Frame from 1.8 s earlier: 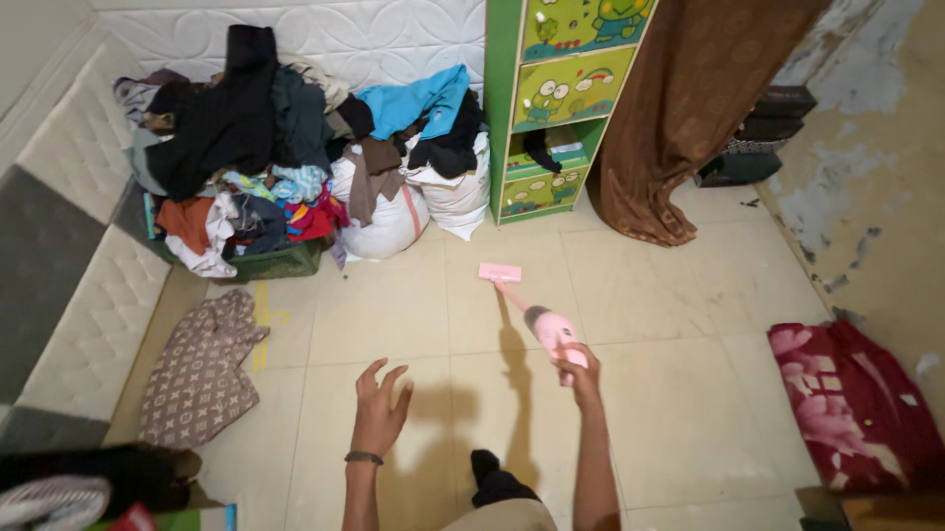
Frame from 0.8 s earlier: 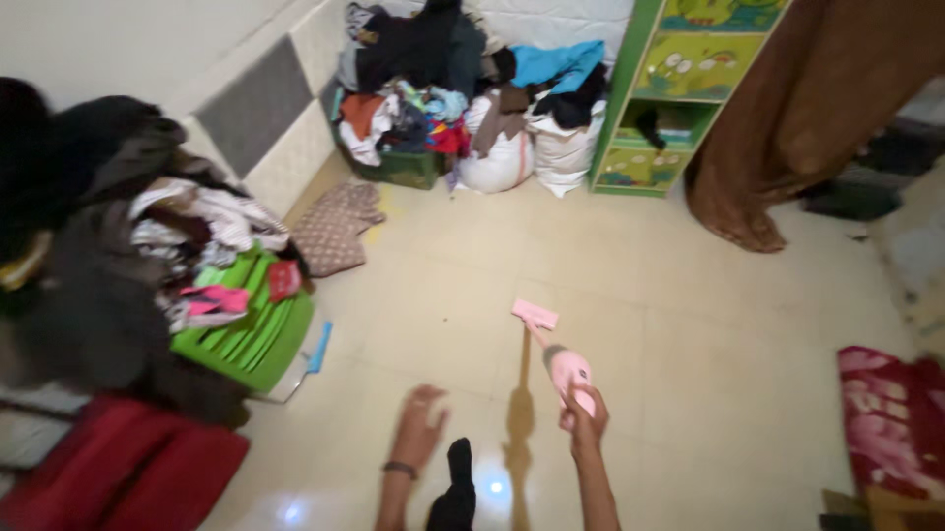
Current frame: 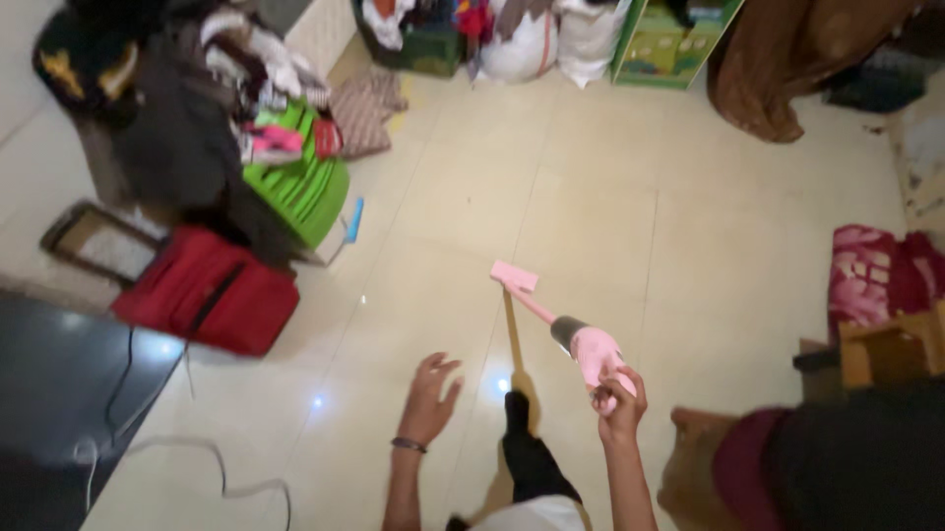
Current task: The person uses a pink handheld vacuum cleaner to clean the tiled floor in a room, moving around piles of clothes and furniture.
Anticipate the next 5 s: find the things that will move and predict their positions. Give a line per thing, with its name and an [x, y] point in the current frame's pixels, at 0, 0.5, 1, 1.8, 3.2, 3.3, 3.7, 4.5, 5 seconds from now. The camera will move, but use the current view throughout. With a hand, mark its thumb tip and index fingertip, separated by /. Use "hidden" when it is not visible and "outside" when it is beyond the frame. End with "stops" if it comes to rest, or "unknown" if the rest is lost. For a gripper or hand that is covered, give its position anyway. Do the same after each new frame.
pink handheld vacuum cleaner: [576, 338] [511, 409] [488, 391] [519, 295] [492, 271] [489, 281] [467, 337] [402, 383] [367, 364]
left hand: [459, 381]/[457, 364] [319, 467]/[315, 450] [349, 417]/[349, 400] [405, 314]/[407, 303] [410, 285]/[415, 273] [416, 304]/[420, 292] [400, 385]/[408, 366] [386, 492]/[374, 422] [382, 426]/[365, 381]
right hand: [604, 380]/[618, 365] [532, 476]/[541, 456] [488, 455]/[502, 440] [527, 351]/[538, 339] [484, 317]/[496, 307] [477, 335]/[491, 324] [457, 395]/[471, 387] [403, 441]/[402, 431] [361, 402]/[366, 383]

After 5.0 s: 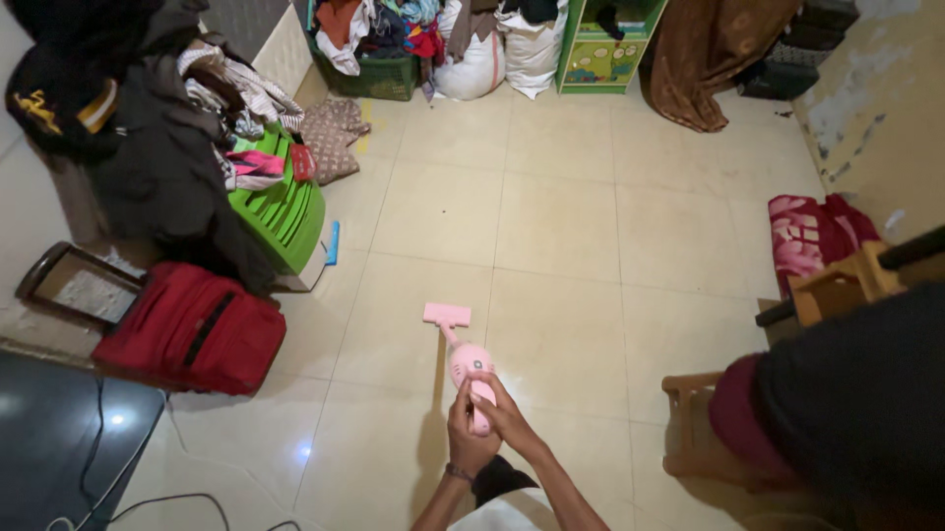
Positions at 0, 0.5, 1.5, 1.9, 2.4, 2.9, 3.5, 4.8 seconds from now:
pink handheld vacuum cleaner: [467, 358] [454, 306] [546, 258] [585, 227] [668, 170] [722, 161] [778, 121] [608, 240]
left hand: [497, 415]/[469, 376] [453, 359]/[445, 318] [525, 294]/[525, 258] [562, 266]/[560, 228] [650, 202]/[650, 187] [706, 192]/[712, 173] [743, 144]/[764, 136] [591, 303]/[595, 276]
right hand: [474, 395]/[469, 378] [440, 356]/[460, 319] [636, 363]/[649, 360] [654, 306]/[660, 305] [720, 257]/[723, 259] [779, 249]/[783, 252] [803, 214]/[799, 216] [696, 243]/[679, 235]

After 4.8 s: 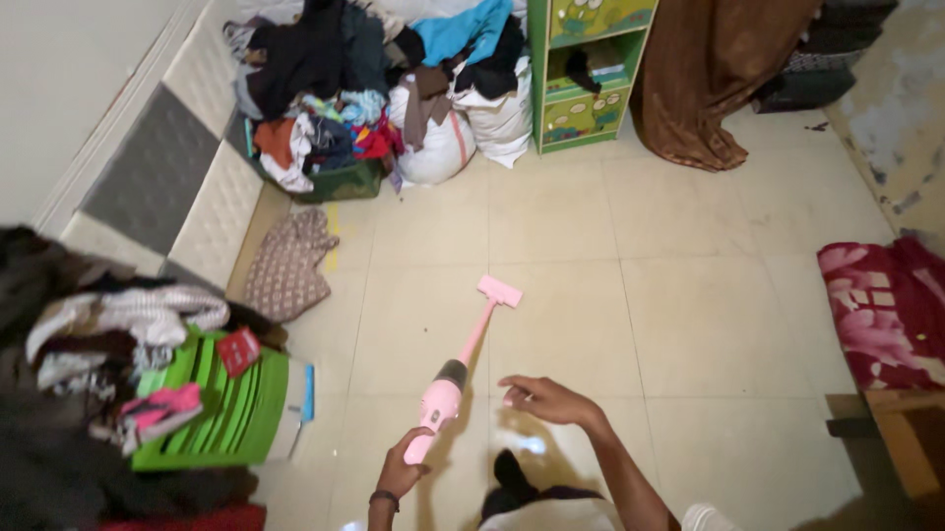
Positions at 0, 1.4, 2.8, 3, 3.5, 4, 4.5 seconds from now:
pink handheld vacuum cleaner: [449, 381] [364, 528] [381, 443] [389, 409] [416, 333] [436, 337] [418, 370]
left hand: [428, 470]/[432, 434] outside [378, 508]/[371, 481] [388, 466]/[384, 441] [419, 372]/[418, 351] [452, 388]/[452, 364] [435, 423]/[438, 399]
right hand: [511, 401]/[501, 385] outside/[464, 524] [584, 508]/[580, 486] [595, 485]/[594, 467] [575, 396]/[579, 380] [601, 378]/[602, 362] [604, 456]/[602, 433]

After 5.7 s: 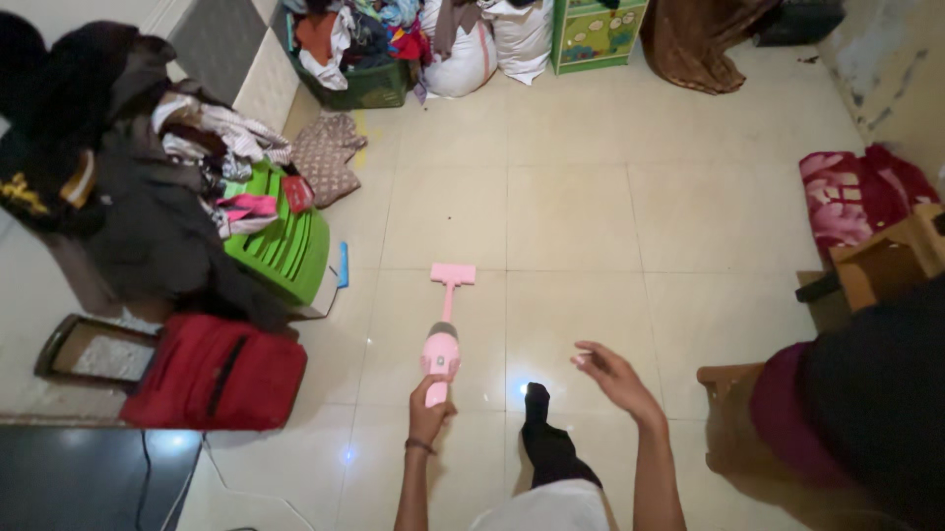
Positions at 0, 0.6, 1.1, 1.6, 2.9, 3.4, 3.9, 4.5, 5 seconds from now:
pink handheld vacuum cleaner: [442, 338] [435, 343] [429, 331] [437, 286] [446, 256] [437, 325] [476, 334] [484, 362] [473, 370]
left hand: [450, 404]/[450, 380] [439, 420]/[438, 393] [413, 392]/[415, 366] [440, 349]/[438, 324] [453, 299]/[453, 276] [447, 383]/[447, 359] [482, 377]/[484, 355] [473, 436]/[472, 402] [439, 429]/[437, 379]
right hand: [579, 360]/[575, 345] [589, 367]/[584, 352] [588, 370]/[586, 354] [592, 353]/[589, 338] [603, 321]/[604, 306] [598, 423]/[596, 406] [695, 530]/[699, 506] [627, 478]/[629, 460] [550, 356]/[548, 339]

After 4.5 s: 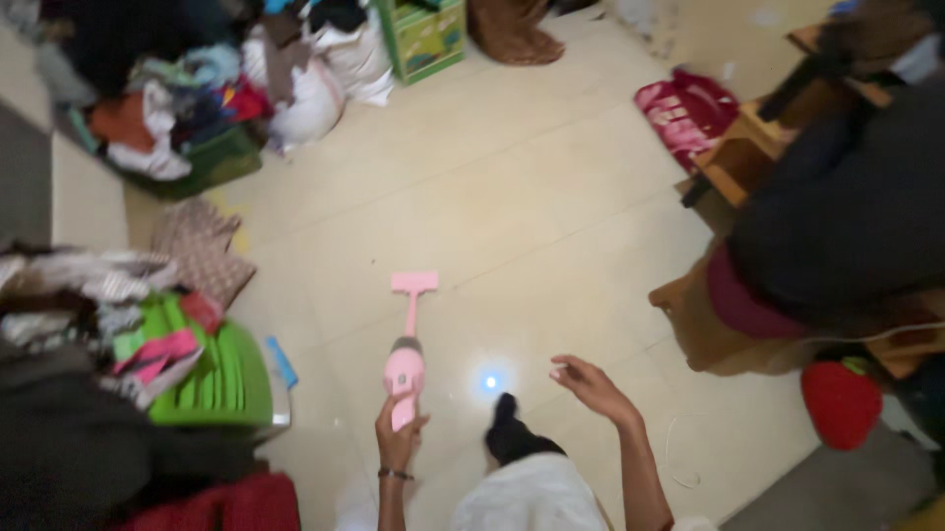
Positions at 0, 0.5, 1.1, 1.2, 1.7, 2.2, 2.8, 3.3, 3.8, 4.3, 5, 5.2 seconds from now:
pink handheld vacuum cleaner: [406, 354] [400, 366] [392, 249] [387, 227] [435, 131] [491, 88] [566, 93] [535, 120] [505, 158] [487, 247] [467, 357] [455, 361]
left hand: [426, 420]/[411, 393] [393, 431]/[372, 390] [382, 301]/[368, 269] [375, 274]/[360, 241] [406, 156]/[410, 130] [459, 124]/[467, 92] [542, 132]/[550, 103] [528, 166]/[536, 136] [503, 208]/[503, 176] [496, 303]/[480, 265] [495, 421]/[467, 379] [485, 422]/[458, 379]
right hand: [553, 379]/[550, 367] [454, 317]/[448, 306] [533, 300]/[533, 295] [543, 288]/[544, 284] [529, 203]/[532, 197] [590, 182]/[595, 188] [626, 139]/[627, 142] [588, 139]/[588, 139] [574, 169]/[571, 167] [591, 223]/[589, 218] [620, 386]/[613, 375] [603, 351]/[602, 341]

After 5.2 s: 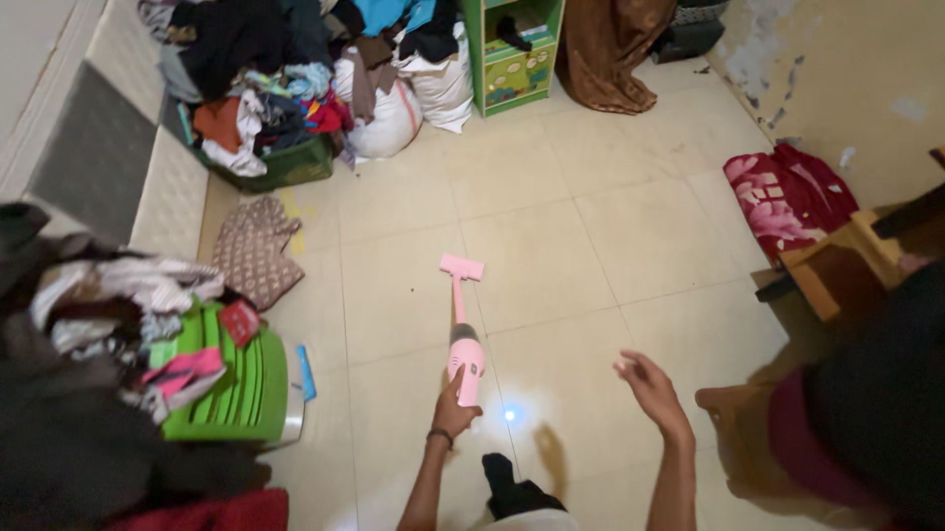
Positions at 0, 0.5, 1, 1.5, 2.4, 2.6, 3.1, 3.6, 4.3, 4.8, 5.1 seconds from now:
pink handheld vacuum cleaner: [464, 341] [428, 331] [378, 363] [346, 362] [482, 264] [502, 221] [521, 193] [509, 237] [494, 308] [495, 356] [488, 357]
left hand: [480, 410]/[463, 360] [430, 406]/[420, 353] [375, 435]/[355, 389] [318, 418]/[314, 379] [485, 312]/[464, 276] [518, 265]/[493, 237] [540, 237]/[520, 208] [537, 294]/[511, 258] [529, 366]/[490, 336] [520, 402]/[478, 388] [522, 402]/[481, 382]
right hand: [620, 366]/[623, 356] [522, 344]/[523, 331] [475, 347]/[480, 335] [527, 377]/[530, 363] [723, 361]/[712, 356] [712, 267]/[707, 262] [628, 214]/[620, 211] [634, 254]/[623, 254] [585, 231]/[573, 228] [556, 267]/[545, 265] [561, 298]/[549, 295]

